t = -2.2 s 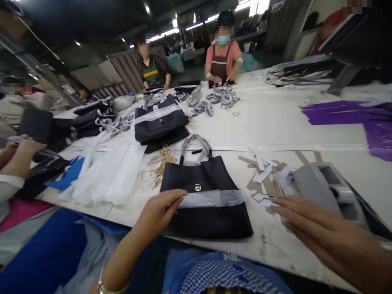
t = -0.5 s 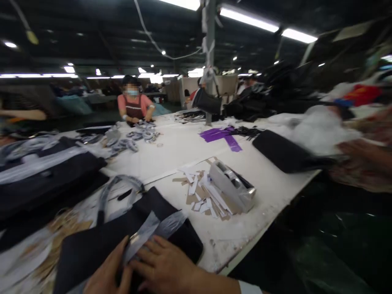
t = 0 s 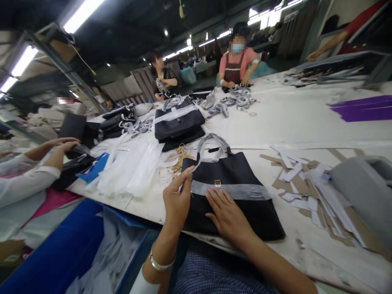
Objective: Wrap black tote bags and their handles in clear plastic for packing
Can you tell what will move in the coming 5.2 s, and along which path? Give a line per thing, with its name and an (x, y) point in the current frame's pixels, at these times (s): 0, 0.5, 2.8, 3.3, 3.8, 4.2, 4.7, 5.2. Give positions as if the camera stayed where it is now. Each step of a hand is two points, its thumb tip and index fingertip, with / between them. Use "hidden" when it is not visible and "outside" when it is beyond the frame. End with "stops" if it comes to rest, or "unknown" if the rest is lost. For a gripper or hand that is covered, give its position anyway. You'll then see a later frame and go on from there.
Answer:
clear plastic wrapping strip: (220, 191) (217, 191) hidden hidden (238, 194) (217, 195) stops
right hand: (207, 212)/(205, 194) (203, 199)/(200, 192) unknown

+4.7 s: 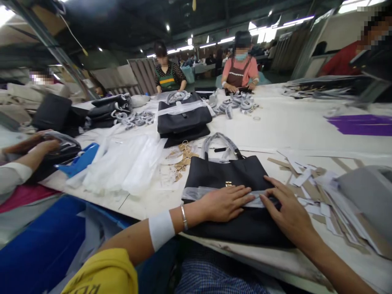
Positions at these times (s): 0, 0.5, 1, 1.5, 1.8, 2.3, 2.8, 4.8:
left hand: (244, 211)/(254, 197) (245, 218)/(253, 204) (212, 208)/(212, 202) (195, 202)/(201, 195) (200, 209)/(202, 205) (201, 207)/(203, 203) (224, 210)/(230, 201) (239, 216)/(256, 207)
right hand: (263, 195)/(265, 198) (265, 196)/(268, 200) (265, 196)/(269, 200) (266, 196)/(268, 200) (266, 196)/(269, 200) (267, 196)/(269, 200) (268, 196)/(270, 200) outside

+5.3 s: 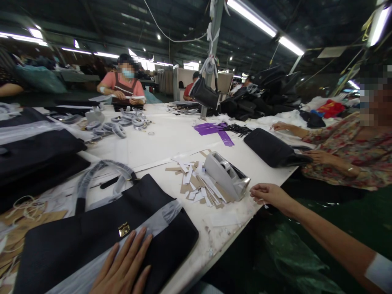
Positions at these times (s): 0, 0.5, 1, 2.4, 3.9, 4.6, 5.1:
black tote bag with gold clasp: (116, 243) (116, 243) (116, 243) (116, 243) (115, 230) (114, 232) (94, 242)
piece of clear tape: (254, 194) (166, 226) (150, 223) hidden hidden hidden hidden
left hand: (144, 267)/(153, 238) (148, 267)/(153, 236) (148, 268)/(150, 237) (147, 274)/(149, 238) (102, 208)/(101, 208) (95, 193)/(98, 186) (84, 175)/(85, 166)
right hand: (251, 191)/(252, 194) (173, 234)/(163, 226) (156, 225)/(145, 211) (105, 189)/(117, 189) (113, 188)/(120, 195) (100, 181)/(118, 184) (90, 196)/(84, 191)

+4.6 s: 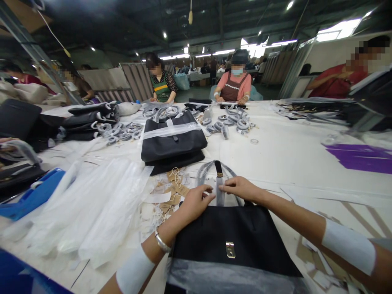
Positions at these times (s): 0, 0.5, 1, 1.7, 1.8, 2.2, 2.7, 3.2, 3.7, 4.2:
black tote bag with gold clasp: (232, 257) (231, 269) (231, 273) (227, 263) (226, 264) (225, 257) (226, 252) stops
clear plastic wrapping strip: (233, 278) (233, 278) (233, 278) (233, 278) (233, 278) (233, 278) (233, 278) outside outside outside
left hand: (214, 196)/(215, 189) (223, 190)/(220, 177) (231, 261)/(235, 258) (231, 280)/(240, 274) (234, 289)/(240, 273) (232, 287)/(237, 272) (232, 288)/(236, 271) outside/(238, 279) outside outside
right hand: (219, 187)/(228, 196) (222, 210)/(214, 197) (244, 242)/(231, 238) outside/(245, 280) outside/(244, 275) (245, 289)/(252, 276) (251, 290)/(253, 280) outside/(242, 280) outside outside

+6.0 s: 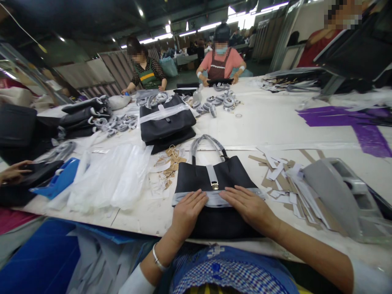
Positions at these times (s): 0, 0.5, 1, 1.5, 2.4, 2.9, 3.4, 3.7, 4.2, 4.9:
black tote bag with gold clasp: (217, 199) (217, 199) (217, 199) (219, 190) (217, 183) (215, 179) (217, 182) (217, 180) (217, 175) (217, 185)
coiled plastic-wrapped shoulder strap: hidden hidden (208, 106) (208, 106) (208, 106) (208, 106) (208, 106) (208, 106) (209, 110) (211, 119)
left hand: (199, 204)/(209, 199) (205, 223)/(210, 203) (194, 189)/(203, 188) (200, 138)/(200, 138) (203, 129)/(204, 132) (199, 127)/(204, 128) (192, 133)/(196, 131) (206, 129)/(206, 134) (206, 130)/(205, 136) (203, 111)/(203, 119)
right hand: (236, 202)/(220, 198) (231, 216)/(220, 196) (216, 139)/(213, 136) (210, 133)/(208, 132) (208, 125)/(207, 125) (212, 118)/(209, 124) (216, 118)/(212, 125) (212, 123)/(211, 129) unknown

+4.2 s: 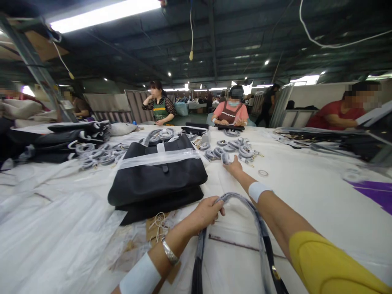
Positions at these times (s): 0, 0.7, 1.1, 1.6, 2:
black tote bag with gold clasp: (236, 290) outside outside outside outside
coiled plastic-wrapped shoulder strap: (239, 173) (284, 239) (306, 284) outside outside
left hand: (225, 201)/(223, 211) (240, 187)/(234, 199) (227, 182)/(241, 213) (267, 266)/(244, 221) outside/(282, 258)

